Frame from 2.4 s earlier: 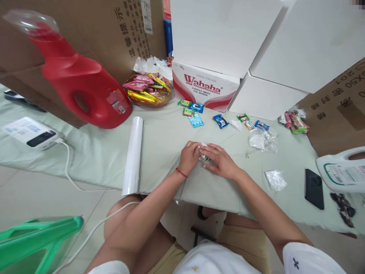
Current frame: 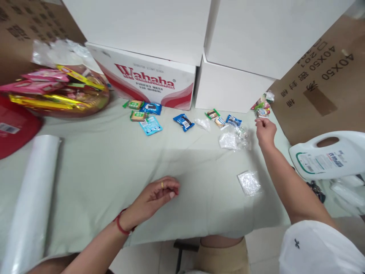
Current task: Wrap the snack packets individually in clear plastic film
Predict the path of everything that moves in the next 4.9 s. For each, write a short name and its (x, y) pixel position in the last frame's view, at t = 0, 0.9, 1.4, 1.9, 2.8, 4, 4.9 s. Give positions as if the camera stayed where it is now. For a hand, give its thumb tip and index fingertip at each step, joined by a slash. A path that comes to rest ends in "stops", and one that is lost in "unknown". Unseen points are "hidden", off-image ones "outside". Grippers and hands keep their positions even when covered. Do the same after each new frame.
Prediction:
film-wrapped green snack packets: (262, 113) (259, 121) stops
clear plastic film sheet: (202, 123) (166, 165) (176, 164) (179, 174) (174, 172) (178, 185) (166, 167)
left hand: (175, 192)/(181, 190) (162, 180)/(161, 179) (156, 185)/(154, 182) (168, 192)/(168, 183) (153, 176)/(152, 176) (142, 179)/(156, 193) (124, 164)/(138, 167)
right hand: (258, 121)/(254, 120) (165, 180)/(167, 179) (187, 164)/(182, 159) (176, 171)/(181, 170) (181, 172)/(188, 170) (176, 186)/(176, 165) (181, 175)/(184, 171)

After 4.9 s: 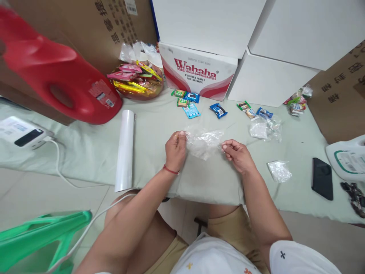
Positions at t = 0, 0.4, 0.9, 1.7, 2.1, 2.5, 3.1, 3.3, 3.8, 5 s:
clear plastic film sheet: (204, 143) (217, 152) (215, 159) (209, 159) (214, 160) (219, 153) (216, 162) (218, 161) (217, 152) (220, 158)
left hand: (184, 130)/(189, 137) (186, 127)/(190, 137) (194, 137)/(201, 139) (184, 141)/(183, 126) (207, 163)/(217, 156) (201, 168)/(203, 171) (205, 162)/(194, 172) (202, 156)/(193, 170) (190, 148)/(190, 143) (191, 147)/(202, 138)
right hand: (222, 146)/(222, 146) (249, 156)/(249, 158) (236, 130)/(229, 130) (228, 155)/(228, 153) (216, 157)/(219, 158) (239, 151)/(242, 153) (229, 167)/(228, 153) (232, 145)/(232, 147) (239, 144)/(241, 148) (224, 195)/(218, 195)

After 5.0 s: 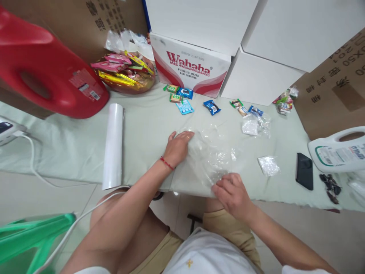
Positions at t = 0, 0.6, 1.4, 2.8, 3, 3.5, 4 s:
clear plastic film sheet: (213, 155) (210, 156) (210, 156) (210, 156) (210, 156) (210, 156) (205, 152)
dark blue snack packet: (212, 107) (212, 107) (210, 106) (216, 102) (225, 136) (208, 149) (208, 149)
dark blue snack packet: (185, 92) (185, 92) (185, 92) (219, 100) (229, 134) (209, 147) (208, 147)
left hand: (184, 144)/(195, 135) (192, 145)/(193, 134) (191, 141)/(191, 131) (186, 140)/(186, 133) (186, 141)/(187, 130) (187, 137)/(187, 127) (196, 184)/(195, 176)
right hand: (217, 190)/(211, 190) (222, 140)/(222, 133) (207, 112)/(214, 103) (210, 103)/(212, 95) (223, 144)/(219, 129) (210, 155)/(206, 135) (233, 163)/(229, 164)

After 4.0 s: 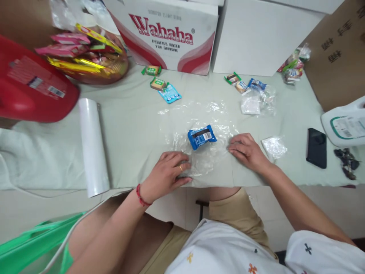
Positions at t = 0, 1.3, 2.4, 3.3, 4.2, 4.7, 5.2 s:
clear plastic film sheet: (200, 141) (203, 119) (198, 135) (197, 136) (209, 134) (186, 138) (193, 137)
dark blue snack packet: (202, 138) (201, 133) (197, 137) (191, 140) (201, 135) (184, 140) (193, 137)
dark blue snack packet: (202, 135) (201, 130) (196, 134) (190, 138) (201, 134) (184, 138) (193, 135)
left hand: (192, 178)/(190, 170) (190, 133)/(198, 130) (153, 118)/(158, 111) (184, 133)/(182, 135) (197, 138)/(203, 132) (178, 138)/(184, 124) (187, 141)/(200, 134)
right hand: (232, 150)/(228, 151) (228, 112)/(229, 115) (208, 143)/(192, 139) (191, 144)/(183, 130) (217, 125)/(224, 130) (186, 133)/(188, 128) (203, 154)/(193, 140)

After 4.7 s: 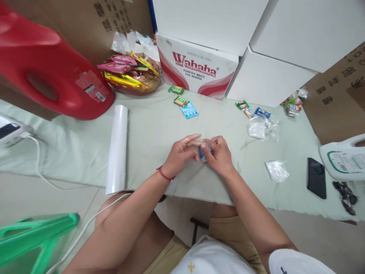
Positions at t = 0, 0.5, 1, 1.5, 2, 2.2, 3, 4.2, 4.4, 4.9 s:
clear plastic film sheet: (205, 151) (212, 150) (215, 147) (216, 152) (221, 153) (248, 159) (293, 102) (297, 111) stops
dark blue snack packet: (204, 152) (212, 150) (215, 148) (215, 152) (219, 153) (248, 159) (293, 102) (297, 111) stops
dark blue snack packet: (204, 151) (213, 149) (215, 145) (215, 150) (219, 152) (249, 157) (293, 101) (297, 110) stops
clear plastic film sheet: (277, 171) (277, 171) (277, 171) (277, 171) (277, 171) (277, 171) (277, 171) (268, 160) (231, 147) (208, 151)
left hand: (197, 150)/(203, 138) (201, 153)/(213, 149) (212, 152)/(214, 142) (215, 148)/(210, 146) (215, 148)/(208, 144) (217, 152)/(212, 141) (209, 146)/(209, 141) (216, 156)/(214, 154) (216, 155)/(214, 161) (211, 157)/(204, 155)
right hand: (203, 146)/(203, 142) (215, 167)/(210, 153) (218, 149)/(215, 147) (215, 147)/(215, 154) (213, 157)/(216, 147) (243, 161)/(241, 160) (294, 104)/(297, 105) (271, 162)/(274, 162) (234, 154)/(232, 153) (218, 151)/(219, 148)

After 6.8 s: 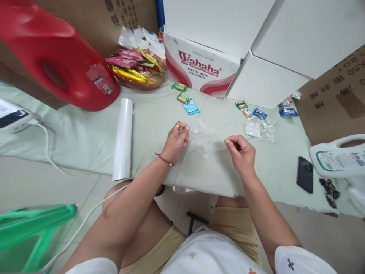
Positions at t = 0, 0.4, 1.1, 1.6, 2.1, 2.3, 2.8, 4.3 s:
clear plastic film sheet: (202, 139) (203, 143) (207, 146) (202, 143) (207, 145) (215, 147) (213, 143) (226, 146)
left hand: (194, 127)/(187, 131) (198, 132)/(193, 134) (203, 142)/(198, 139) (199, 134)/(189, 133) (204, 136)/(198, 133) (208, 142)/(200, 144) (198, 126)/(199, 139) (203, 142)/(204, 139)
right hand: (226, 141)/(225, 143) (211, 136)/(213, 137) (217, 141)/(218, 147) (226, 146)/(228, 140) (219, 136)/(218, 136) (234, 135)/(236, 135) (230, 135)/(232, 131) (248, 143)/(246, 137)

